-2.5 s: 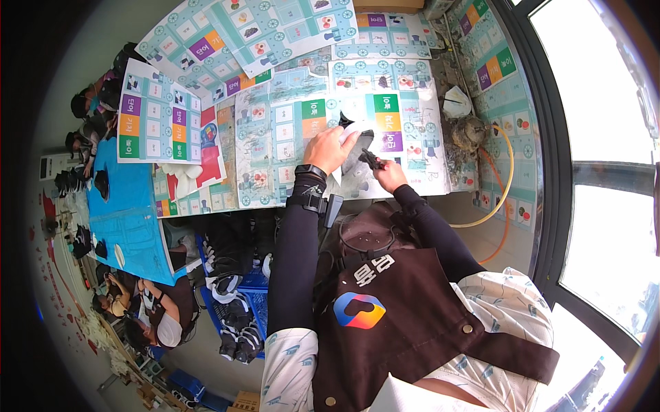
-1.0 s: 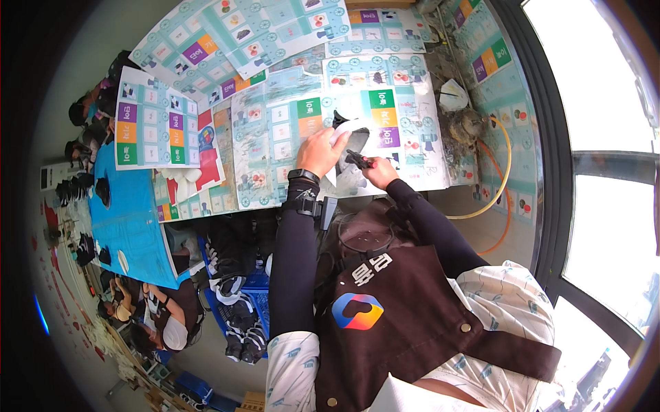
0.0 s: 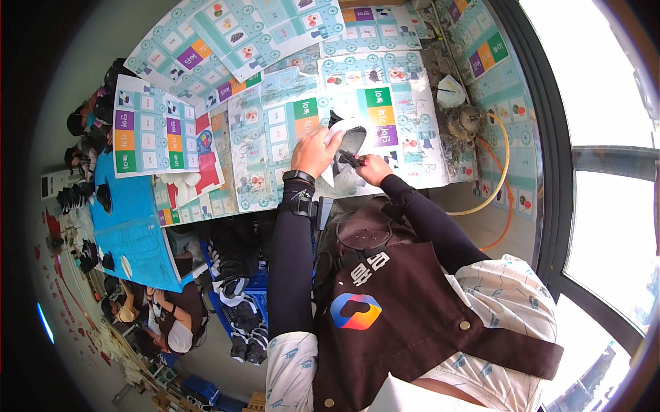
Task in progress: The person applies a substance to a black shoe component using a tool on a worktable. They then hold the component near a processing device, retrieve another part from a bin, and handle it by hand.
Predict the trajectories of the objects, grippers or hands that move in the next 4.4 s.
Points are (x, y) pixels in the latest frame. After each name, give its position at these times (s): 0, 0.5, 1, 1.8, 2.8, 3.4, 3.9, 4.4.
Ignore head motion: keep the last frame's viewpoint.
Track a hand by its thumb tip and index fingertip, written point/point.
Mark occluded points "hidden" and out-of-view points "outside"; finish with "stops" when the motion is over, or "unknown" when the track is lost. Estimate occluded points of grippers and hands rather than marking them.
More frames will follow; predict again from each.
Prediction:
right hand: (354, 160)/(361, 167) (355, 163)/(362, 168) (356, 163)/(361, 168) (359, 175)/(364, 174) (356, 162)/(360, 167) stops

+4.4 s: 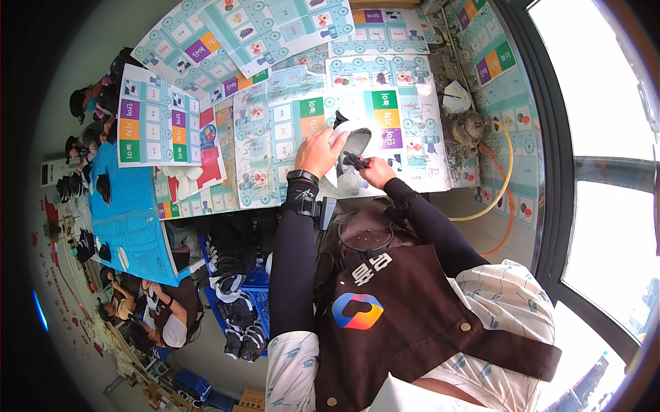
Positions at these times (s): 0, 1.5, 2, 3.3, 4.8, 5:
spray gun with hoses: (356, 162) (356, 166) (356, 169) (358, 161) (379, 155) (377, 157)
left hand: (346, 131)/(333, 135) (347, 131)/(333, 136) (346, 132)/(333, 136) (345, 132)/(333, 135) (358, 124)/(339, 128) (357, 124)/(340, 126)
right hand: (362, 166)/(364, 170) (361, 172)/(364, 171) (358, 165)/(364, 176) (364, 168)/(366, 167) (386, 165)/(384, 165) (384, 164)/(383, 165)

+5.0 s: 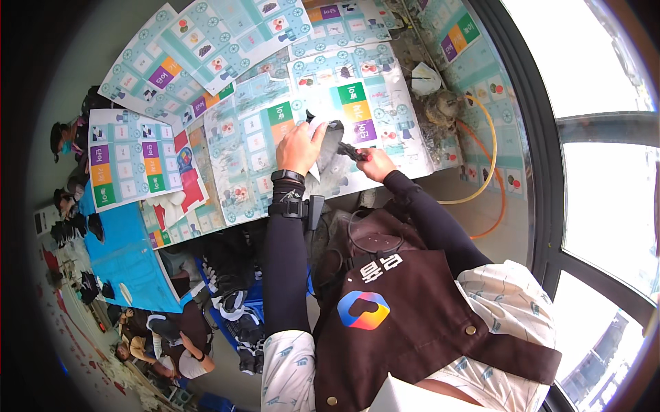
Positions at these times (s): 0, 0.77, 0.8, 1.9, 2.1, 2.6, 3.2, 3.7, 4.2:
spray gun with hoses: (353, 152) (350, 145) (350, 146) (355, 139) (356, 139) (357, 141) (349, 150) (349, 147) (344, 157)
left hand: (324, 123)/(308, 128) (319, 114)/(305, 125) (320, 114)/(305, 124) (328, 109)/(314, 119) (328, 110)/(313, 119) (329, 111)/(314, 120) (326, 113)/(310, 123) stops
right hand: (360, 158)/(360, 159) (356, 150)/(356, 151) (356, 150)/(357, 151) (362, 146)/(363, 146) (362, 146)/(363, 146) (363, 147)/(363, 145) (356, 154)/(357, 156) (355, 153)/(355, 154) (352, 160)/(351, 161)

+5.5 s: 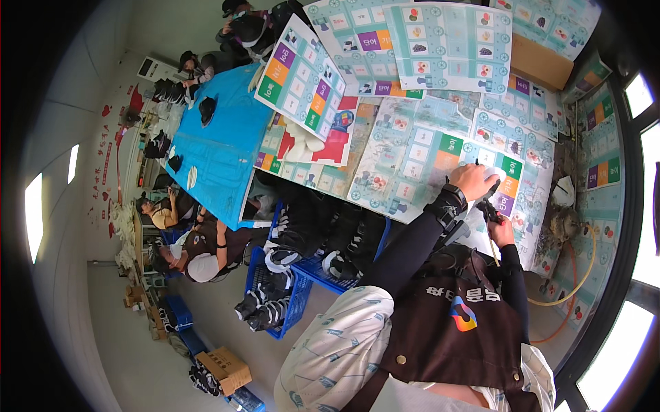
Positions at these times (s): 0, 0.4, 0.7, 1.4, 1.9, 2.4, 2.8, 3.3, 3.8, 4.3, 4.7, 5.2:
spray gun with hoses: (489, 211) (493, 210) (487, 213) (483, 212) (476, 214) (472, 215) (472, 215) (476, 212) (474, 215) (478, 213) (488, 209) (487, 208)
left hand: (496, 174)/(482, 174) (495, 175)/(481, 178) (493, 176)/(477, 173) (483, 182)/(467, 179) stops
right hand: (490, 219)/(490, 221) (494, 219)/(495, 217) (489, 220)/(488, 219) (486, 221)/(483, 216) (481, 223)/(479, 222) (478, 222)/(477, 223) (476, 222)/(477, 225) (480, 220)/(479, 220) (479, 221)/(479, 223) (482, 220)/(480, 221) (491, 216)/(488, 217) (489, 216)/(487, 217)

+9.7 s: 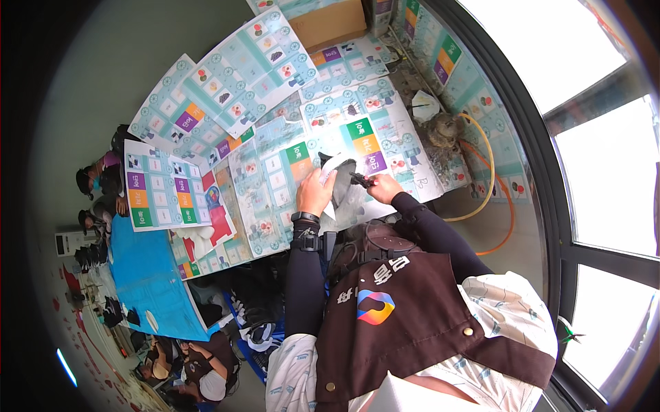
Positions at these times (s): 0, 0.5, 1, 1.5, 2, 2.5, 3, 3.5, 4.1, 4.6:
black cap with white paper mask: (340, 176) (339, 177) (337, 176) (337, 176) (337, 176) (337, 176) (332, 181) (283, 195) (273, 199) (273, 199)
spray gun with hoses: (362, 181) (354, 193) (345, 192) (343, 199) (348, 190) (355, 187) (351, 194) (377, 183) (368, 187) (368, 187)
left hand: (334, 169)/(322, 175) (333, 171)/(321, 177) (329, 171)/(319, 175) (328, 170)/(319, 174) (328, 170)/(319, 173) (328, 171)/(318, 174) (325, 172)/(317, 172) (257, 204)/(252, 205) (253, 239)/(247, 233) (339, 180)/(338, 176)
right hand: (368, 185)/(370, 184) (362, 195)/(368, 197) (354, 194)/(358, 196) (354, 200)/(360, 201) (356, 193)/(359, 195) (360, 189)/(361, 191) (358, 205)/(358, 202) (381, 194)/(383, 186) (412, 158)/(428, 153) (450, 125)/(454, 131)

